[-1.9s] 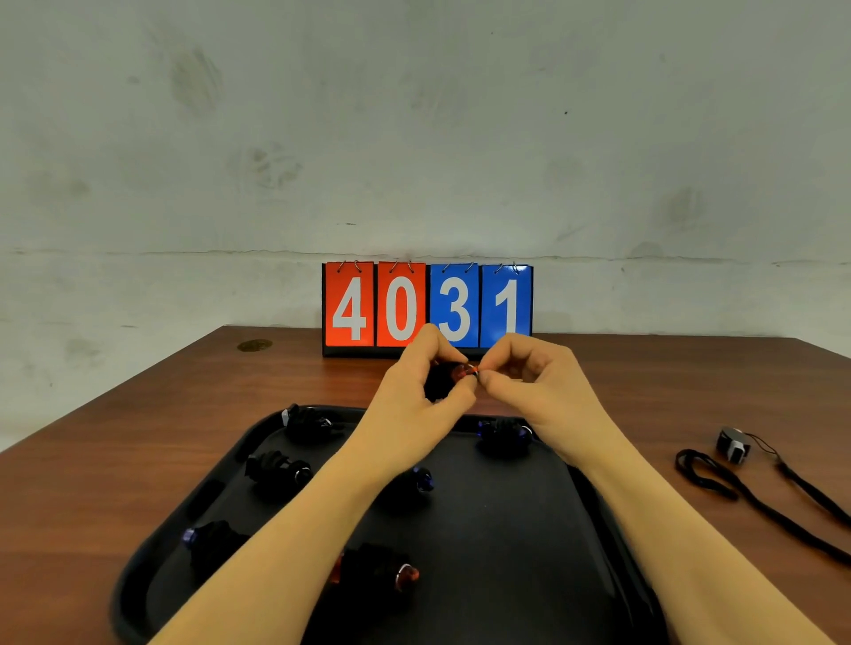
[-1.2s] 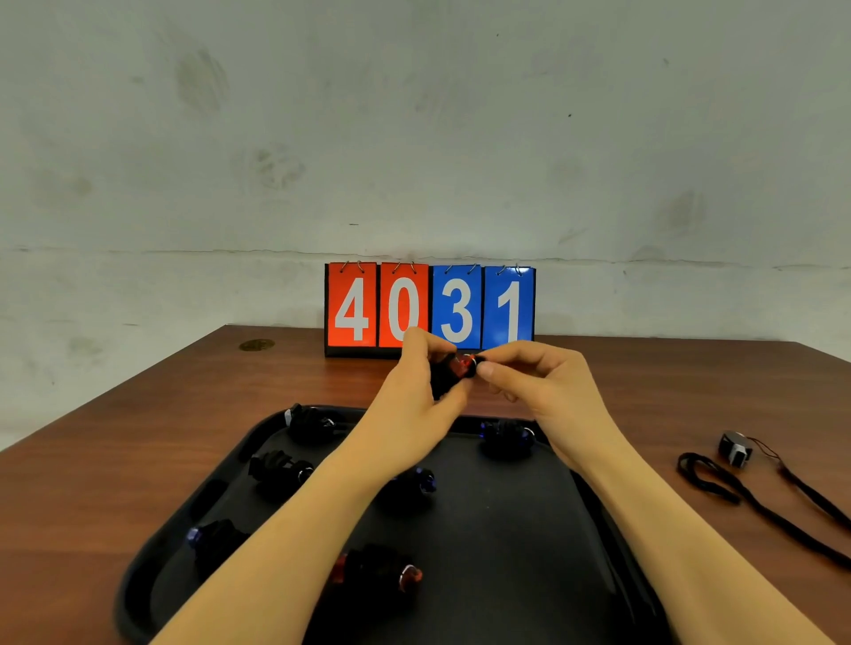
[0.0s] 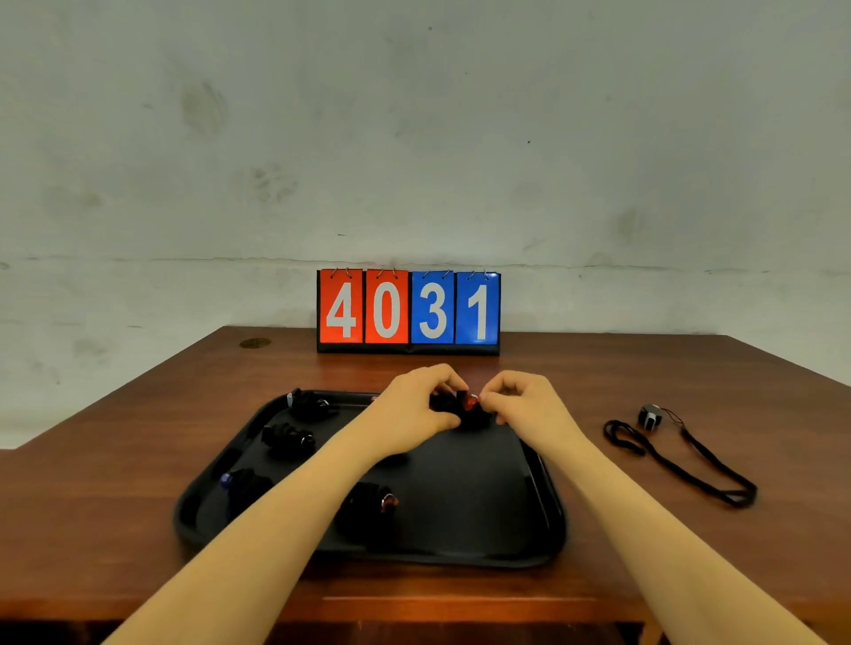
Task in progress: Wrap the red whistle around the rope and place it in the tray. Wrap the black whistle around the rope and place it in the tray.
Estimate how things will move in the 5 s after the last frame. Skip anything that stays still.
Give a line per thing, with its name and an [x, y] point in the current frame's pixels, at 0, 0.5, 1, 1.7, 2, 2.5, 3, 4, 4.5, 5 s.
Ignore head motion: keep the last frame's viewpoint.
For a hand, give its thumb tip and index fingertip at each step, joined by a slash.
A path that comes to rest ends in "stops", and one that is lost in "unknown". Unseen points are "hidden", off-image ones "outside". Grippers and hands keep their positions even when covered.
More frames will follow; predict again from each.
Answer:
red whistle with black cord: [457, 403] [478, 447] [485, 451] [477, 451] stops
black whistle with black cord: [649, 418] [649, 418] [649, 418] [652, 411] [646, 413] [608, 392] [526, 364] [441, 345] [438, 355] [425, 345]
left hand: [462, 417]/[471, 388] [478, 458]/[483, 428] [492, 443]/[484, 400] [610, 414]/[614, 413] [617, 406]/[619, 390] [595, 390]/[601, 382] [516, 368]/[519, 359] [444, 358]/[452, 318] [443, 365]/[440, 342] [417, 352]/[420, 327]
right hand: [481, 398]/[477, 405] [502, 443]/[496, 449] [526, 430]/[512, 425] [654, 407]/[646, 399] [631, 411]/[659, 407] [613, 393]/[606, 380] [529, 366]/[524, 351] [453, 338]/[449, 337] [454, 345]/[445, 362] [487, 332]/[476, 332]

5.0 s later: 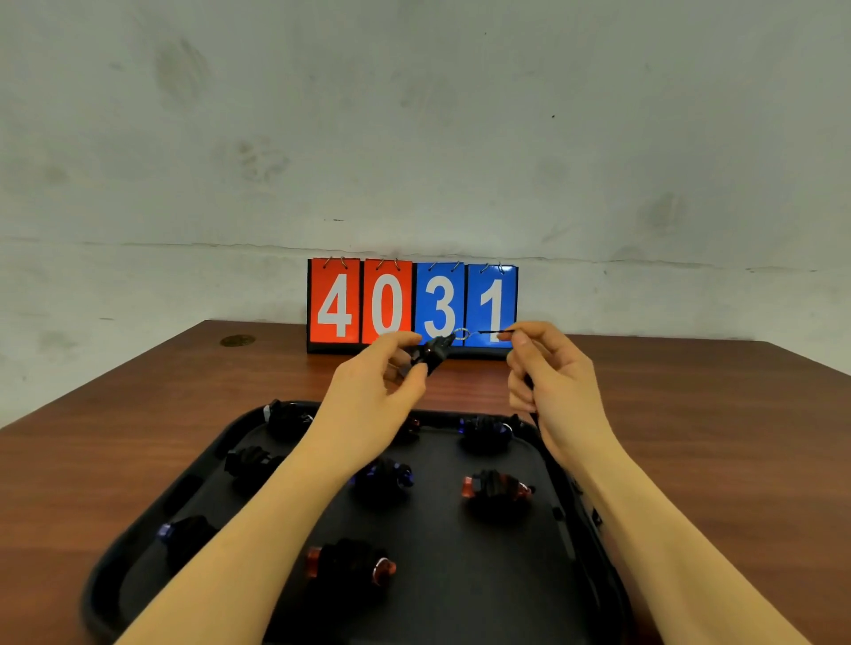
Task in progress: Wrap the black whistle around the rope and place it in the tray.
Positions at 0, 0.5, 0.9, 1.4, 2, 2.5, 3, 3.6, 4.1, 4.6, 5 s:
black whistle with black cord: [433, 352] [453, 353] [440, 336] [448, 394] [481, 421] [456, 359] [434, 370] [481, 408] [449, 358] [433, 381] [452, 394]
left hand: [423, 363]/[427, 331] [425, 370]/[433, 350] [416, 360]/[420, 342] [440, 392]/[451, 374] [458, 413]/[467, 395] [429, 370]/[430, 350] [413, 368]/[416, 356] [455, 404]/[460, 397] [424, 365]/[429, 358] [412, 372]/[417, 363] [434, 391]/[440, 384]
right hand: [513, 338]/[499, 338] [518, 348]/[510, 319] [448, 394]/[444, 390] [454, 382]/[436, 369] [474, 375]/[465, 365] [448, 393]/[436, 393] [459, 378]/[449, 381] [489, 355]/[481, 349] [450, 391]/[436, 388] [447, 392]/[432, 390] [466, 374]/[450, 365]

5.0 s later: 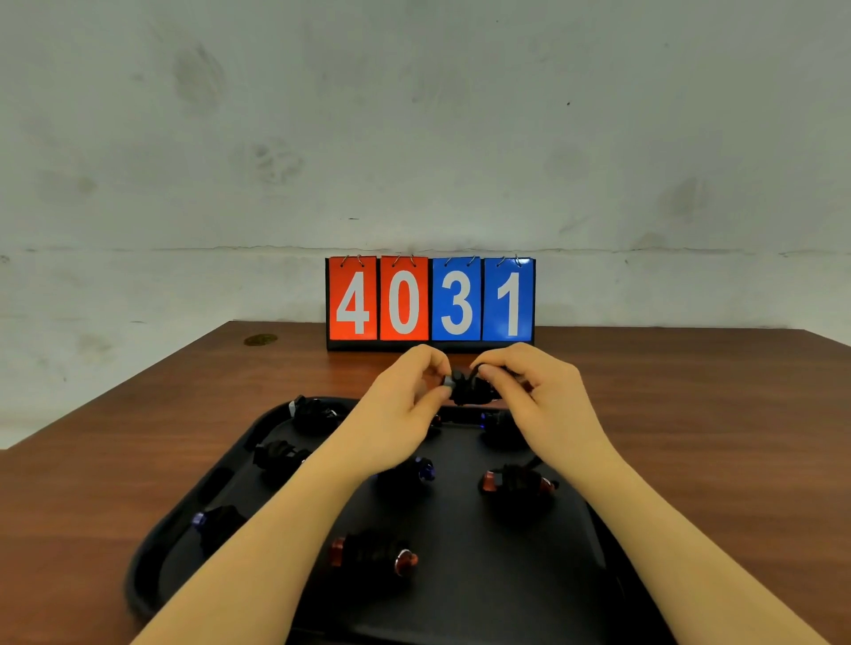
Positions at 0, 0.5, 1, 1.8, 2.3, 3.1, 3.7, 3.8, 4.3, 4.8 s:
black whistle with black cord: [469, 387] [489, 382] [459, 356] [470, 385] [493, 394] [439, 348] [467, 388] [467, 394] [485, 390] [461, 350]
left hand: [452, 385]/[458, 377] [463, 382]/[468, 374] [437, 360]/[441, 354] [453, 384]/[458, 374] [468, 395]/[472, 386] [417, 350]/[419, 342] [448, 381]/[453, 374] [452, 387]/[456, 381] [459, 389]/[463, 383] [438, 360]/[442, 349]
right hand: [483, 367]/[467, 358] [497, 363]/[486, 355] [457, 393]/[447, 412] [482, 367]/[471, 361] [499, 361]/[490, 352] [467, 390]/[448, 381] [488, 371]/[472, 365] [484, 374]/[467, 369] [492, 370]/[480, 369] [487, 366]/[479, 351]

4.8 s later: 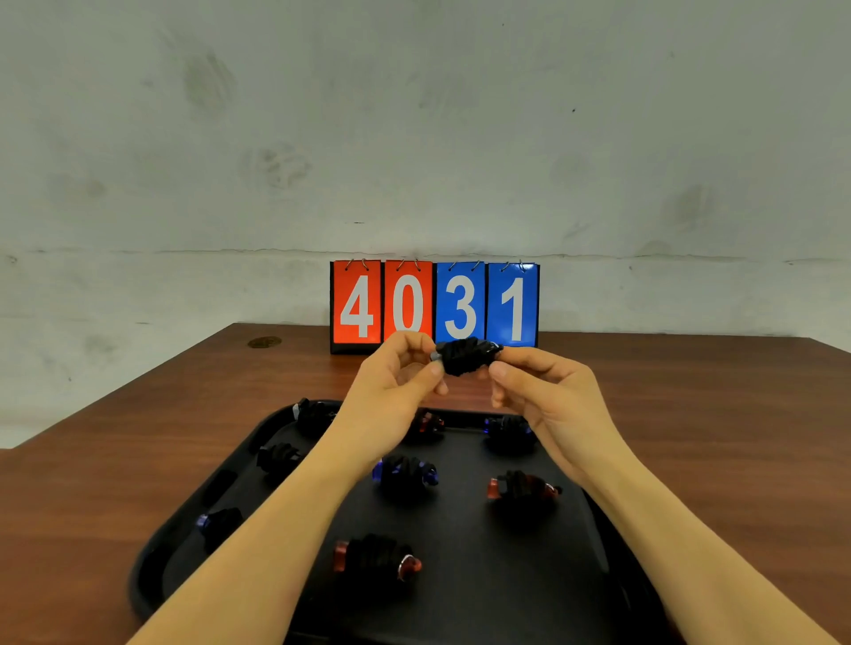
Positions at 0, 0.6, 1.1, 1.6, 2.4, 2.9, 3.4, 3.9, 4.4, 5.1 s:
black whistle with black cord: [465, 355] [471, 379] [459, 384] [454, 381] [459, 376] [457, 382] [449, 391] [447, 392] [457, 394] [459, 393]
left hand: [442, 365]/[447, 354] [466, 380]/[471, 352] [473, 391]/[473, 362] [466, 393]/[465, 363] [460, 377]/[474, 360] [466, 372]/[473, 369] [476, 386]/[475, 376] [471, 388]/[468, 379] [481, 404]/[467, 371] [482, 397]/[475, 375]
right hand: [492, 372]/[484, 356] [485, 378]/[478, 360] [481, 381]/[482, 374] [476, 387]/[478, 367] [481, 373]/[485, 361] [484, 376]/[481, 362] [476, 387]/[477, 386] [474, 389]/[473, 383] [476, 388]/[468, 375] [476, 389]/[479, 388]

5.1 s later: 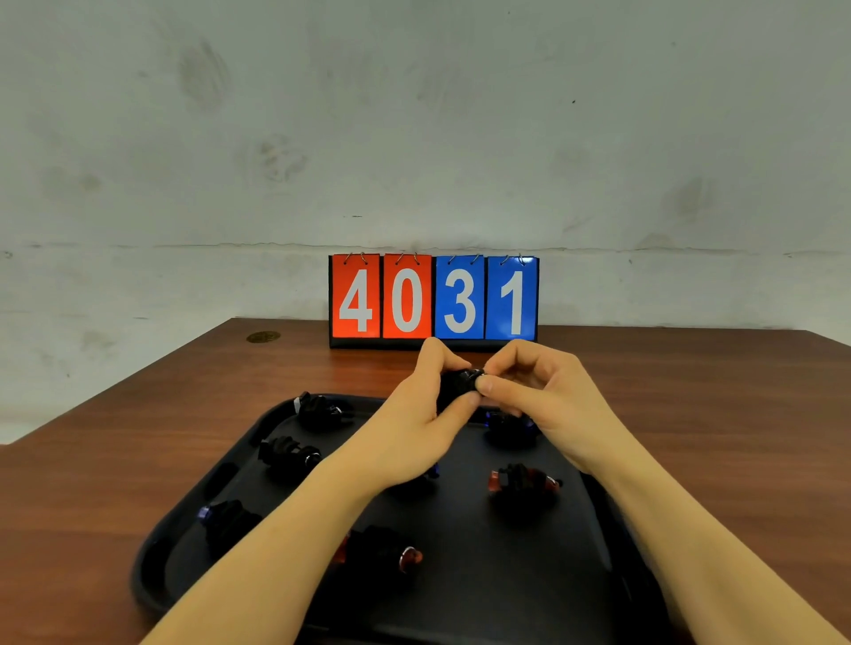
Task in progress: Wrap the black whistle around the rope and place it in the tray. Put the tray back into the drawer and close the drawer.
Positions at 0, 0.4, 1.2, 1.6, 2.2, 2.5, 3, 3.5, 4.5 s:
red whistle with black cord: [524, 483] [524, 483] [524, 483] [524, 483] [524, 483] [524, 483] [524, 483] [524, 483] [471, 419]
black whistle with black cord: [459, 386] [466, 383] [458, 364] [477, 398] [532, 541] [537, 554] [531, 552] [531, 552] [493, 507]
black plastic tray: [406, 505] [406, 505] [406, 505] [406, 505] [406, 505] [406, 505] [406, 505] [399, 506] [343, 450]
left hand: [482, 390]/[475, 367] [486, 393]/[479, 368] [481, 375]/[470, 351] [491, 419]/[503, 379] [547, 596]/[555, 545] [553, 600]/[568, 545] [437, 492]/[436, 472] [263, 459]/[229, 462] [210, 396]/[190, 394]
right hand: [476, 382]/[479, 380] [491, 367]/[494, 374] [490, 356]/[490, 359] [522, 403]/[505, 400] [595, 569]/[562, 558] [601, 580]/[567, 567] [592, 524]/[592, 497] [554, 493]/[592, 483] [512, 422]/[533, 404]

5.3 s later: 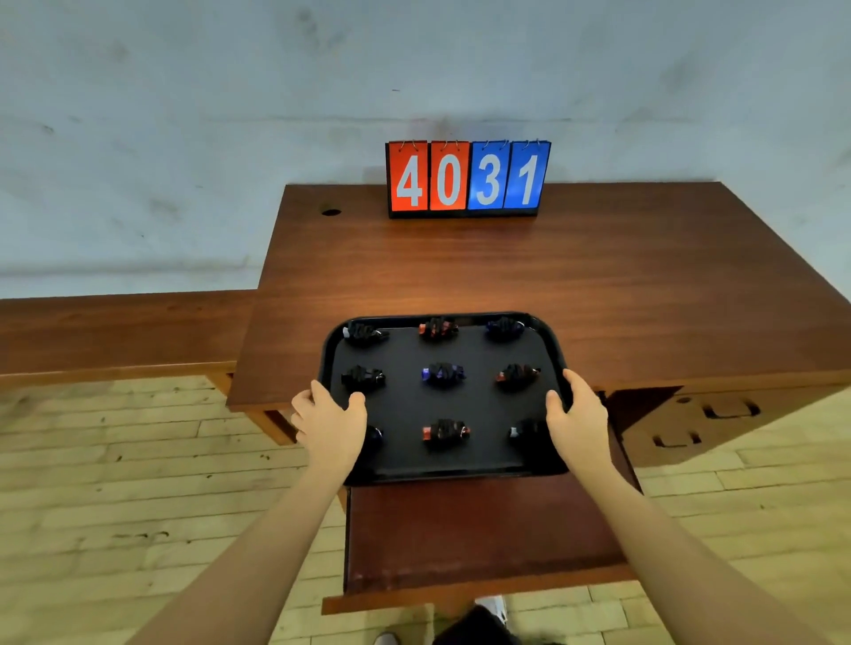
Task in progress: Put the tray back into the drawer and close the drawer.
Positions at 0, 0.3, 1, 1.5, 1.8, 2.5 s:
red whistle with black cord: [517, 376] [534, 425] [549, 469] [539, 464] [538, 465] [534, 450]
black whistle with black cord: [531, 432] [548, 486] [563, 534] [553, 523] [550, 523] [550, 506]
black plastic tray: [444, 396] [461, 446] [482, 488] [476, 480] [478, 481] [474, 464]
wooden desk drawer: [479, 505] [479, 505] [479, 505] [479, 505] [479, 505] [492, 469]
left hand: [353, 392]/[312, 383] [369, 444]/[329, 432] [405, 499]/[368, 486] [407, 496]/[369, 481] [413, 504]/[377, 483] [452, 566]/[439, 557]
right hand: [551, 390]/[565, 368] [568, 444]/[582, 418] [581, 487]/[587, 465] [568, 479]/[573, 460] [554, 498]/[567, 476] [495, 558]/[506, 555]

